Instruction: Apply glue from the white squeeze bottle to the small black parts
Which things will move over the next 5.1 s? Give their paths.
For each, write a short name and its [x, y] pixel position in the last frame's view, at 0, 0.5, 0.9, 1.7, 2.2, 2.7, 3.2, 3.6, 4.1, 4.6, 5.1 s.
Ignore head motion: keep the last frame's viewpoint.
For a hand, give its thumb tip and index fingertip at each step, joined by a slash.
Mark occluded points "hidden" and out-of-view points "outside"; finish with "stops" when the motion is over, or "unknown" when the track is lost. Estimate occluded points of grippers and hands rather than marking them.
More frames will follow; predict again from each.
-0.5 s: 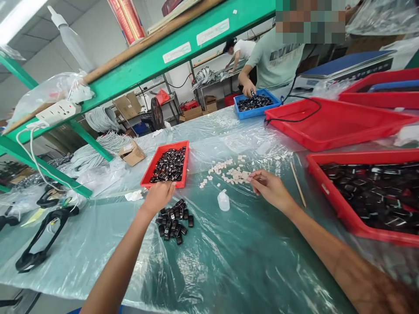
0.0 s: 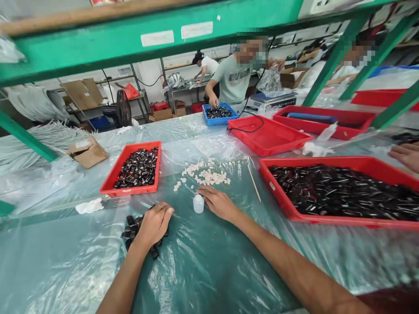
white squeeze glue bottle: [198, 203] [198, 203] [198, 203] [198, 205] [198, 208] [195, 215] [194, 219] [196, 218] [198, 221] [206, 198] [203, 210]
small black plastic part: hidden hidden hidden hidden [169, 212] [172, 216] [174, 219] [175, 221] [176, 223] [179, 229] [175, 224]
left hand: [168, 207]/[174, 213] [168, 215]/[166, 216] [165, 218]/[167, 214] unknown
right hand: [207, 196]/[196, 193] [210, 196]/[203, 197] [208, 198]/[202, 199] [199, 212]/[197, 203] [199, 214]/[194, 204] [197, 221]/[191, 212] [197, 224]/[188, 212] [199, 224]/[189, 212] [200, 224]/[191, 214] [207, 204]/[204, 194] [203, 216]/[198, 205]

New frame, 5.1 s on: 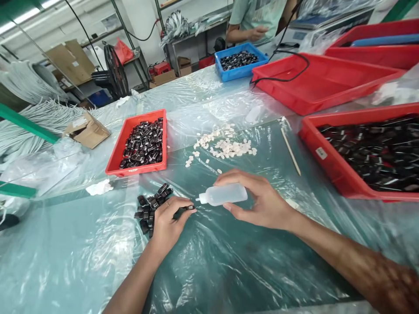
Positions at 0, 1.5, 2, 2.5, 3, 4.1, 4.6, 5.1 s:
white squeeze glue bottle: [224, 194] [215, 213] [218, 216] [219, 219] [226, 174] [207, 186] stops
small black plastic part: [188, 208] [189, 208] [192, 211] [195, 212] [185, 205] [210, 221] [202, 216] [201, 215]
tiny white oval insert: hidden hidden hidden hidden hidden hidden [224, 188] [210, 215]
left hand: [194, 208]/[193, 206] [191, 208]/[195, 206] [192, 209]/[197, 209] [191, 210]/[198, 210] [188, 207]/[193, 202] [210, 223]/[218, 218] [205, 219]/[208, 211] [204, 218]/[210, 215]
right hand: [225, 200]/[218, 188] [221, 217]/[205, 212] [221, 220]/[200, 207] [223, 223]/[203, 218] [225, 180]/[220, 164] [223, 170]/[222, 173] [225, 193]/[224, 184] [213, 217]/[207, 219]

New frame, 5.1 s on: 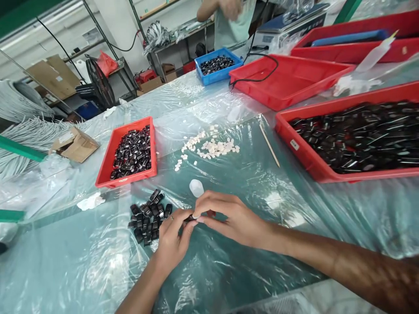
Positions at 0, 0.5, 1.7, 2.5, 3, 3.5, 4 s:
small black plastic part: [190, 218] [189, 222] [184, 220] [184, 229] [193, 233] [188, 225] [189, 227]
tiny white oval insert: [196, 217] [191, 220] [185, 218] hidden hidden hidden hidden
left hand: [193, 220]/[198, 216] [194, 223]/[199, 219] [186, 219]/[188, 219] [192, 227]/[186, 230] [197, 239]/[196, 230] [191, 227]/[189, 226] [191, 227]/[191, 227]

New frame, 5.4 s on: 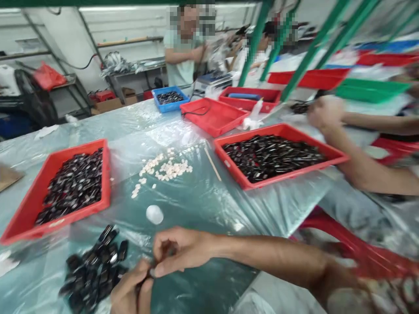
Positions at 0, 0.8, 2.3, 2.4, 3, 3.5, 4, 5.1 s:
white squeeze glue bottle: [155, 215] [155, 215] [156, 220] [156, 220] [160, 217] [159, 236] [156, 242] [164, 254]
small black plastic part: hidden hidden [131, 251] [131, 254] [124, 254] [124, 254] [128, 260] [142, 258]
right hand: [162, 294]/[162, 262] [178, 170]/[185, 174] [156, 231]/[154, 215] [156, 230]/[155, 216] [159, 223]/[157, 218] [162, 243]/[154, 230] [162, 248]/[148, 240] [167, 257]/[156, 256]

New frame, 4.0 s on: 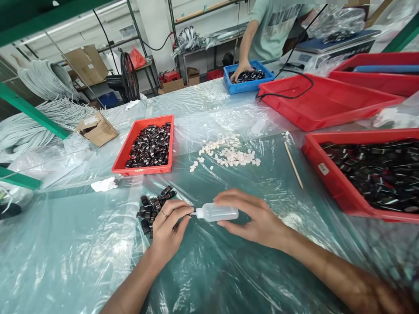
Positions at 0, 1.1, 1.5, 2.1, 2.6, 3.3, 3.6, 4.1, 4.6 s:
white squeeze glue bottle: [218, 212] [228, 224] [228, 224] [237, 203] [227, 214] [226, 224] [226, 227] stops
small black plastic part: [191, 214] [200, 218] [199, 219] [193, 214] [197, 219] [198, 221] stops
left hand: [187, 214]/[197, 210] [197, 218]/[203, 217] [199, 221]/[203, 217] [195, 218]/[203, 213] [200, 220]/[202, 218] [200, 221]/[205, 220] stops
right hand: [220, 219]/[213, 206] [230, 228]/[221, 222] [230, 227]/[222, 219] [232, 208]/[228, 198] [225, 222]/[219, 209] [228, 227]/[217, 222] [229, 231]/[218, 224] [227, 233]/[214, 223] [229, 235]/[218, 224]

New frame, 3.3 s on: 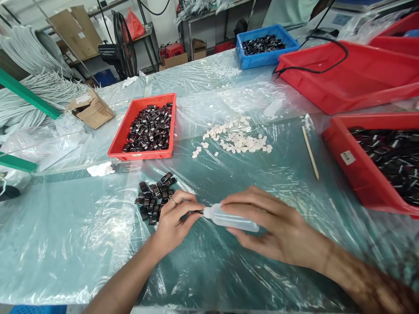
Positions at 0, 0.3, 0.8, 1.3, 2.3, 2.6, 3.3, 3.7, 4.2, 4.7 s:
white squeeze glue bottle: [232, 218] [232, 221] [230, 222] [232, 223] [225, 174] stops
small black plastic part: [198, 211] [198, 212] [197, 211] [198, 214] [191, 203] [198, 207] [203, 209] [207, 211] [202, 211] [198, 210]
tiny white oval insert: hidden hidden hidden hidden hidden hidden [238, 190] [217, 212] [212, 207] [203, 208]
left hand: [201, 211]/[207, 210] [202, 212]/[206, 211] [201, 211]/[204, 210] [201, 211]/[205, 211] [193, 205]/[198, 206] [199, 211]/[205, 209] [200, 213]/[211, 206] [205, 214]/[213, 212] unknown
right hand: [233, 220]/[222, 215] [234, 224]/[222, 217] [232, 226]/[218, 215] [234, 228]/[223, 217] [242, 170]/[239, 155] [263, 145]/[262, 145] [238, 187]/[233, 185] [219, 213]/[213, 214] [215, 205]/[205, 209] [213, 221]/[202, 225]

